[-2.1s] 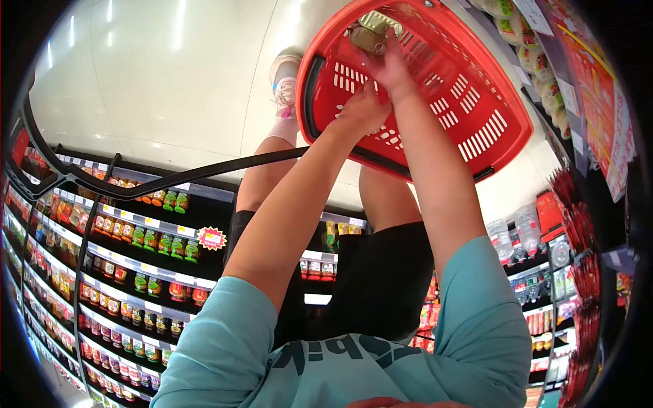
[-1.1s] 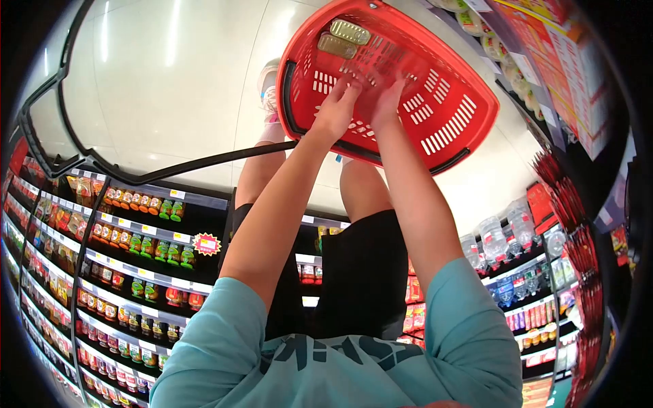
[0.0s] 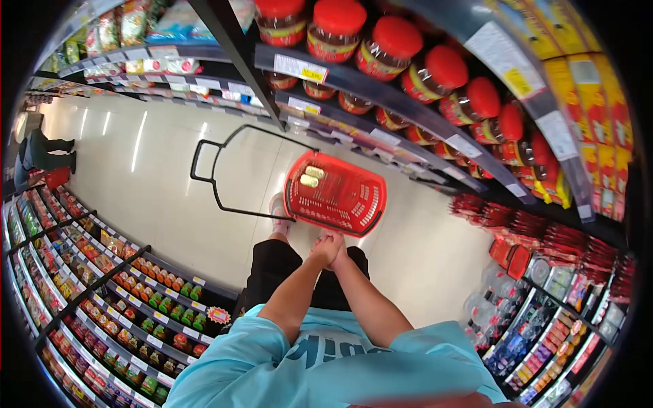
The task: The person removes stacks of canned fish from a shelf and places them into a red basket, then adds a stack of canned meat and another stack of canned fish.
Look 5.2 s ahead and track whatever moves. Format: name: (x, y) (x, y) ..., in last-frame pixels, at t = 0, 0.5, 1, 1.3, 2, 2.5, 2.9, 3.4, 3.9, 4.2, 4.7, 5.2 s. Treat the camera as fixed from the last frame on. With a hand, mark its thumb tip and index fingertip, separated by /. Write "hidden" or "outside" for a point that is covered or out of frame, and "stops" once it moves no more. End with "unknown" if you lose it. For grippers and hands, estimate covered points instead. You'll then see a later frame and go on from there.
left hand: (341, 234)/(331, 234) (377, 231)/(356, 223) (414, 220)/(392, 207) (418, 209)/(396, 195) (393, 139)/(394, 132) unknown
right hand: (328, 231)/(324, 236) (360, 224)/(353, 234) (390, 197)/(381, 205) (398, 190)/(387, 200) (392, 139)/(354, 135) unknown

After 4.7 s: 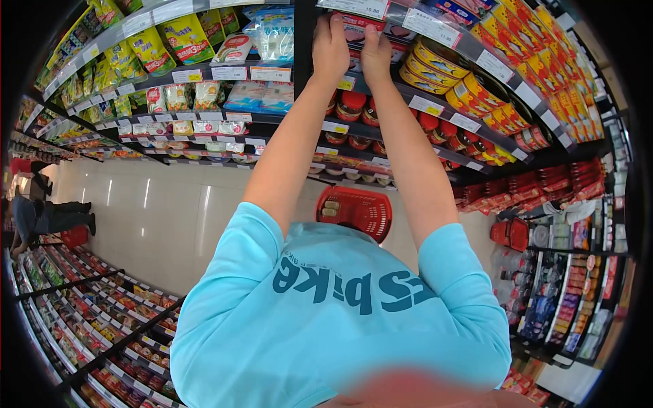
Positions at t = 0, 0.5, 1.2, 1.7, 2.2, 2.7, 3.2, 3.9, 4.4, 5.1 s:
red and blue luncheon meat can: (354, 29) (358, 30) (357, 31) (357, 33) (357, 36) (358, 36) (358, 37) (360, 38) (359, 44) (360, 46)
red and blue luncheon meat can: (353, 57) (352, 56) (350, 58) (352, 60) (352, 64) (352, 64) (352, 65) (352, 67) stops
left hand: (337, 17)/(334, 13) (337, 15)/(344, 20) (336, 19)/(342, 26) (339, 25)/(342, 29) (337, 28)/(342, 32) (338, 29)/(342, 30) (338, 32)/(343, 29) (338, 38)/(341, 33) (339, 47)/(342, 37) (340, 49)/(341, 38)
right hand: (367, 26)/(361, 26) (371, 27)/(368, 27) (371, 29)/(366, 29) (375, 31)/(366, 33) (374, 35)/(367, 36) (375, 36)/(368, 36) (376, 39)/(368, 36) (376, 48)/(371, 37) (374, 56)/(372, 43) (373, 60)/(370, 44)

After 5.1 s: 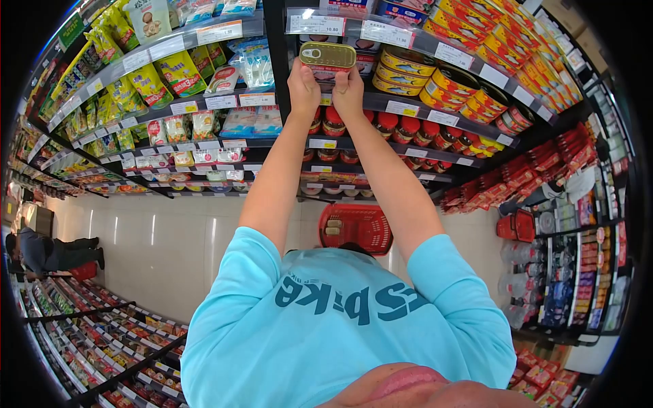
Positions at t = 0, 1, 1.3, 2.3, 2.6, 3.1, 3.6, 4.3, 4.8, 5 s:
red and blue luncheon meat can: (326, 62) (354, 63) (356, 73) (300, 77) (313, 97) (334, 104) (337, 128) (361, 214) (363, 241) (358, 238)
red and blue luncheon meat can: (326, 87) (349, 113) (351, 127) (359, 139) (379, 121) (363, 123) (363, 135) (372, 223) (371, 247) (362, 242)
left hand: (308, 67)/(311, 59) (326, 57)/(329, 49) (333, 63)/(341, 61) (299, 77)/(299, 74) (312, 94)/(308, 85) (345, 106)/(334, 94) (361, 133)/(349, 111) (370, 219)/(361, 204) (371, 245)/(358, 238) (358, 244)/(348, 246)
right hand: (339, 73)/(338, 59) (377, 71)/(359, 64) (382, 77)/(363, 71) (355, 140)/(356, 115) (390, 102)/(379, 94) (371, 99)/(372, 88) (368, 118)/(370, 95) (374, 216)/(360, 195) (375, 246)/(361, 233) (363, 245)/(358, 225)

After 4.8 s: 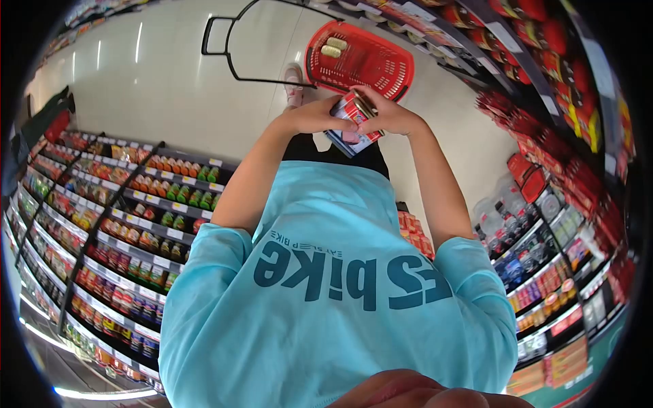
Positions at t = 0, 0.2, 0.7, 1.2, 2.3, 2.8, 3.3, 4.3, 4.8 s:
red and blue luncheon meat can: (347, 110) (343, 88) (329, 55) (323, 53) (321, 51) (322, 50) (330, 54) stops
red and blue luncheon meat can: (356, 125) (350, 98) (330, 66) (322, 63) (320, 60) (320, 59) (326, 65) (331, 62) (331, 62)
left hand: (354, 129)/(344, 99) (341, 104)/(330, 95) (336, 69)/(328, 65) (342, 67)/(338, 57) (343, 62)/(339, 53) (343, 60)/(339, 52) (344, 58)/(340, 52) (333, 79)/(331, 73) (324, 68)/(326, 56)
right hand: (362, 130)/(352, 92) (350, 107)/(358, 71) (337, 72)/(336, 51) (327, 69)/(324, 50) (325, 68)/(321, 50) (325, 66)/(322, 47) (330, 58)/(344, 54) (371, 77)/(380, 78) (408, 115)/(415, 111)

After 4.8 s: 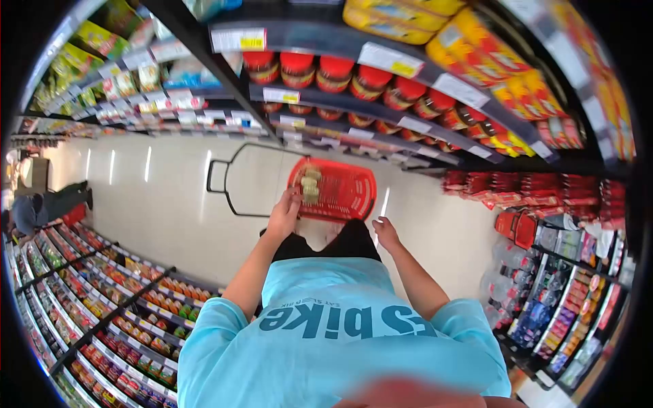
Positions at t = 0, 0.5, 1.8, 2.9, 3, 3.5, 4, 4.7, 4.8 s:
stack of red and yellow oval fish cans: (464, 51) (464, 51) (471, 46) (476, 45) (479, 48) (472, 105) (355, 174) (329, 187) (327, 185)
left hand: (295, 200)/(296, 191) (369, 89)/(368, 67) (499, 45)/(472, 39) (517, 36)/(484, 19) (524, 37)/(496, 28) (516, 126)/(487, 104) (342, 173)/(336, 171) (316, 184)/(310, 180) (315, 182)/(309, 177)
right hand: (372, 221)/(379, 217) (411, 203)/(409, 198) (538, 83)/(520, 70) (552, 66)/(523, 61) (561, 74)/(531, 60) (530, 139)/(502, 124) (373, 171)/(367, 176) (332, 185)/(331, 184) (329, 183)/(328, 182)

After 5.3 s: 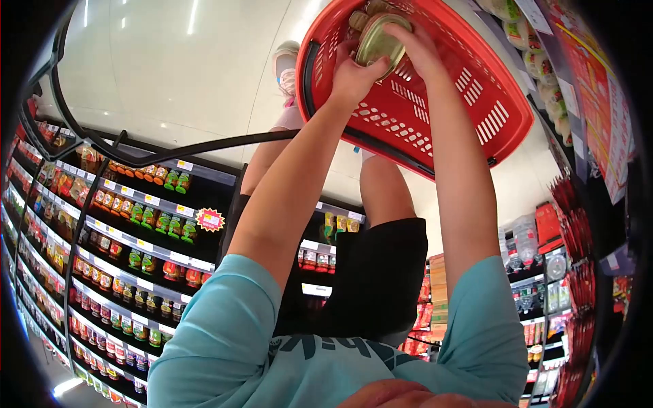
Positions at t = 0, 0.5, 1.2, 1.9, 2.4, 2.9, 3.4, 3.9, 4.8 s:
stack of red and yellow oval fish cans: (382, 43) (366, 26) (353, 23) (360, 16) (393, 40) (403, 43) (401, 46) (404, 44) (424, 60)
left hand: (390, 61)/(357, 45) (369, 43)/(345, 38) (365, 47)/(362, 50) (366, 41)/(327, 23) (398, 78)/(365, 48) (404, 73)/(370, 45) (400, 64)/(383, 46) (407, 48)/(388, 27) (426, 72)/(407, 55)
right hand: (391, 24)/(389, 17) (374, 25)/(378, 19) (370, 16)/(371, 16) (404, 30)/(387, 25) (449, 106)/(464, 91) (482, 157)/(495, 165) (472, 159)/(505, 172) (400, 31)/(404, 31) (428, 59)/(420, 57)

